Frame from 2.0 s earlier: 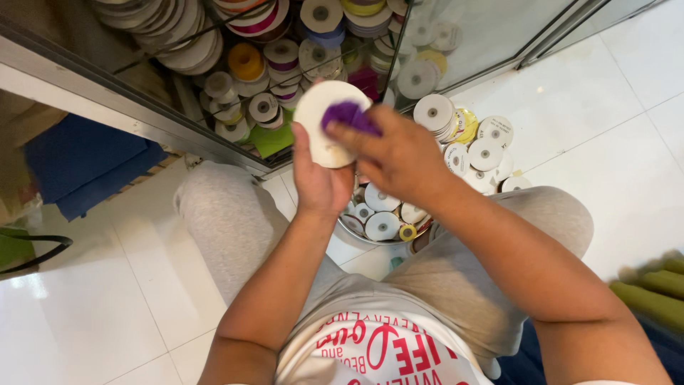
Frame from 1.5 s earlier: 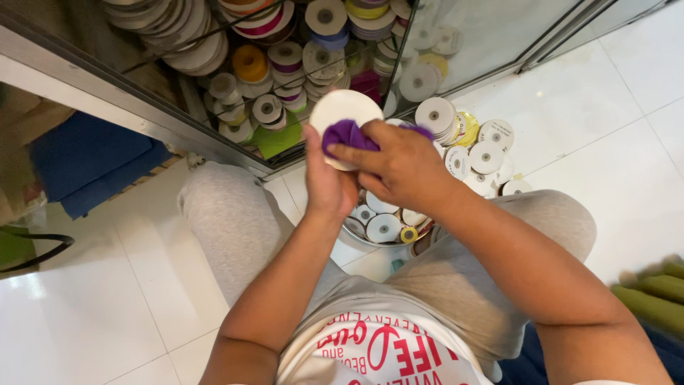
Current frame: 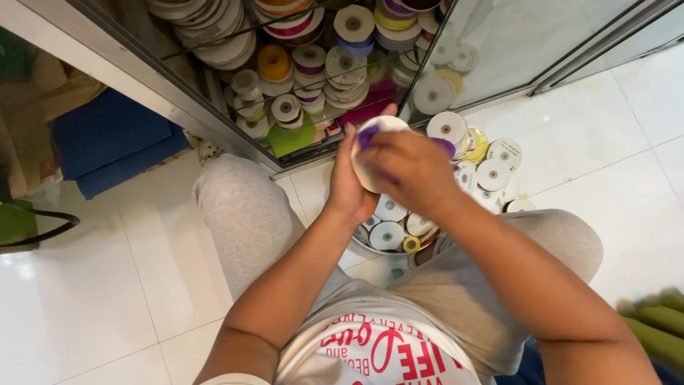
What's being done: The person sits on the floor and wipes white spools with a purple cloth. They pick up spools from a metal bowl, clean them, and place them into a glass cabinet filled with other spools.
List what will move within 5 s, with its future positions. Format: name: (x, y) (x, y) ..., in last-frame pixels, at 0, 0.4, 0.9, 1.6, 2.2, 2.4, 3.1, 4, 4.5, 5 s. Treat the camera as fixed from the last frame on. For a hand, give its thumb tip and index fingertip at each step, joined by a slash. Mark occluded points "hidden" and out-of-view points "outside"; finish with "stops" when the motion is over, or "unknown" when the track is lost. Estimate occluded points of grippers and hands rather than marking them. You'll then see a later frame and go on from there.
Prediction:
purple cloth: (390, 142) (429, 130) (426, 174) (437, 183) (426, 161) (379, 120) (404, 166) (397, 172) (443, 124) (431, 115)
white ribbon spool with tape marks: (381, 153) (366, 144) (406, 114) (387, 151) (401, 144) (381, 127) (209, 1) outside hidden hidden
left hand: (352, 122)/(394, 120) (317, 124)/(374, 100) (357, 126)/(345, 93) (384, 153)/(386, 148) (379, 147)/(399, 137) (346, 141)/(370, 132) (252, 43)/(218, 13) outside (434, 157)/(431, 110) (368, 138)/(395, 96)
right hand: (372, 172)/(364, 163) (427, 123)/(411, 103) (413, 130)/(427, 128) (400, 157)/(407, 148) (415, 122)/(408, 108) (382, 151)/(383, 146) (401, 152)/(394, 142) (392, 176)/(380, 165) (473, 100)/(465, 91) (490, 108)/(489, 106)

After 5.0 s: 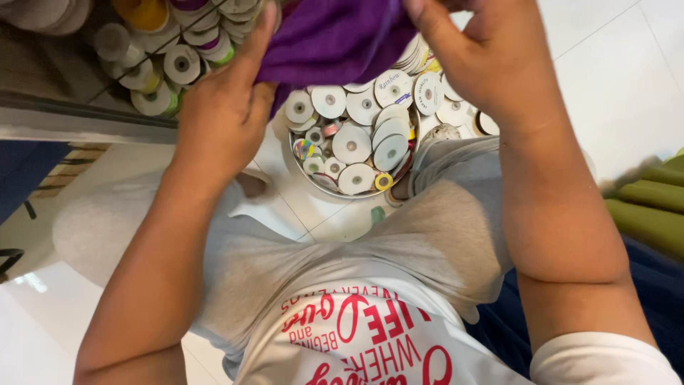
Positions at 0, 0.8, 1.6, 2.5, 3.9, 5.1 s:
purple cloth: (333, 41) (302, 112) (304, 69) (271, 73) (286, 69) (329, 158)
plain white ribbon spool: (390, 132) (379, 148) (333, 73) (265, 107) (310, 119) (335, 73)
left hand: (266, 93)/(276, 25) (298, 135)/(275, 124) (304, 93)/(277, 39) (277, 84)/(286, 64) (289, 86)/(278, 55) (339, 119)/(338, 113)
right hand: (409, 11)/(408, 8) (379, 152)/(389, 135) (344, 70)/(329, 33) (287, 140)/(298, 65) (348, 99)/(306, 91) (353, 54)/(355, 52)

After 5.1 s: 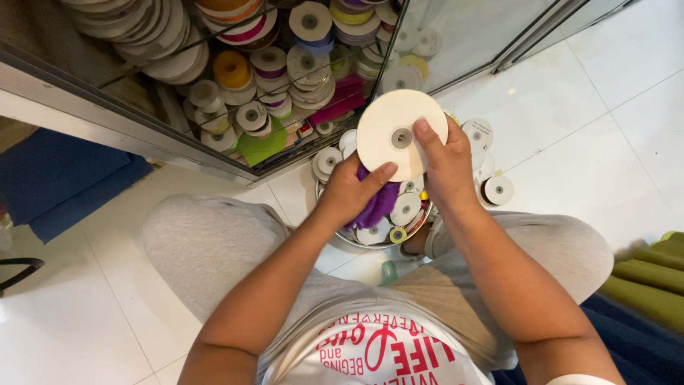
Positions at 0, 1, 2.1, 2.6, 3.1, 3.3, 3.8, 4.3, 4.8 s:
purple cloth: (376, 201) (335, 250) (340, 258) (335, 261) (335, 258) (341, 247) (354, 251) (351, 227) (346, 134)
plain white ribbon spool: (402, 136) (153, 27) (134, 9) outside stops
white spool with olive ribbon: hidden hidden hidden hidden hidden hidden (406, 185) (391, 186) (371, 129)
left hand: (392, 171)/(386, 167) (371, 251)/(357, 238) (373, 246)/(365, 251) (376, 248)/(375, 234) (375, 243)/(377, 223) (378, 256)/(371, 241) (376, 247)/(372, 244) (364, 213)/(362, 212) (386, 170)/(384, 138)
right hand: (412, 125)/(410, 123) (235, 42)/(221, 44) (201, 15)/(198, 6) outside outside (235, 79)/(229, 63) (415, 193)/(417, 169) (392, 185)/(395, 179) (387, 147)/(374, 123)

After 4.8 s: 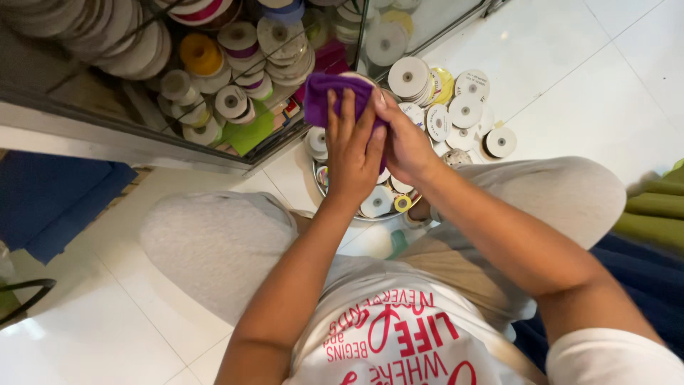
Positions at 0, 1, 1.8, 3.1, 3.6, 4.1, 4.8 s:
purple cloth: (333, 105) (334, 135) (358, 120) (358, 183) (343, 229) stops
white spool with olive ribbon: (359, 96) (394, 126) (380, 152) (369, 122) (181, 18) (122, 5) (165, 94)
left hand: (381, 138)/(375, 103) (308, 116)/(327, 108) (374, 137)/(368, 105) (376, 139)/(373, 164) (391, 217)/(376, 199) (390, 227)/(393, 210) (396, 225)/(400, 205)
right hand: (379, 112)/(362, 89) (398, 120)/(402, 94) (395, 124)/(362, 121) (394, 109)/(392, 101) (235, 21)/(242, 26) (175, 2)/(183, 7) (201, 110)/(208, 81)

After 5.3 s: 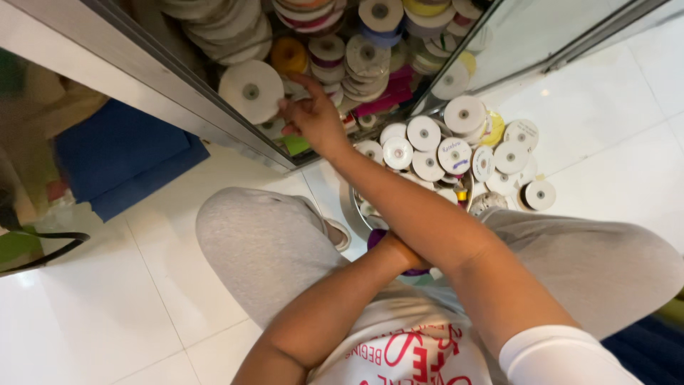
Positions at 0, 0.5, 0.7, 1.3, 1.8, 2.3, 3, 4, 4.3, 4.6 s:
purple cloth: (391, 250) (385, 250) (395, 248) (406, 209) (421, 148) (442, 151) (425, 141) (463, 144) (458, 137) (456, 135)
white spool with green ribbon: (446, 206) (446, 206) (446, 206) (446, 203) (431, 155) (463, 165) (447, 161) (464, 158) (467, 160) (472, 163)
left hand: (447, 256)/(449, 230) (444, 265)/(430, 250) (444, 257)/(431, 246) (432, 193)/(421, 187) (420, 142)/(410, 110) (444, 160)/(437, 128) (431, 144)/(420, 109) (476, 132)/(469, 99) (463, 131)/(460, 96) (465, 147)/(463, 108)
right hand: (282, 106)/(288, 80) (450, 190)/(454, 185) (447, 204)/(446, 179) (444, 205)/(445, 198) (441, 160)/(426, 130) (454, 161)/(436, 129) (441, 180)/(435, 140) (466, 138)/(467, 107) (471, 159)/(451, 128) (459, 156)/(441, 133)

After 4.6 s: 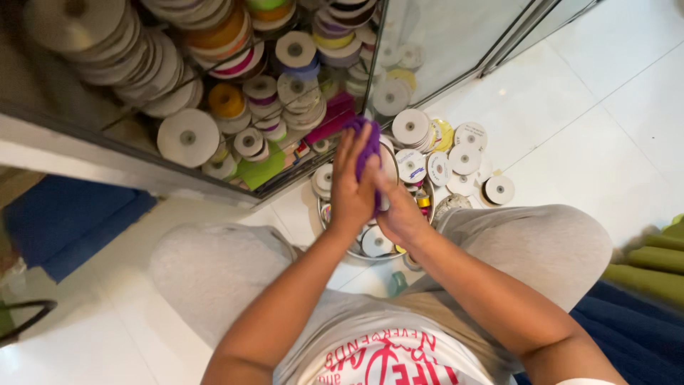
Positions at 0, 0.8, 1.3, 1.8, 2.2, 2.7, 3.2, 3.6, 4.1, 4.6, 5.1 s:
purple cloth: (366, 152) (319, 246) (313, 244) (322, 256) (332, 255) (321, 263) (327, 262) (329, 263) (329, 260) (328, 259) (332, 254)
white spool with green ribbon: (386, 174) (227, 128) (182, 137) stops
left hand: (374, 161)/(367, 127) (353, 264)/(361, 260) (356, 257)/(371, 250) (364, 271)/(362, 255) (367, 271)/(368, 253) (356, 272)/(347, 262) (364, 272)/(359, 261) (365, 271)/(361, 260) (365, 267)/(361, 257) (364, 267)/(360, 257) (366, 260)/(363, 252)
right hand: (377, 170)/(362, 151) (257, 122)/(261, 106) (224, 143)/(222, 120) (378, 166)/(377, 159) (425, 147)/(437, 141) (413, 119)/(434, 122) (406, 124)/(419, 123) (405, 126)/(415, 121) (405, 128)/(412, 121) (418, 120)/(422, 115) (401, 131)/(424, 120)

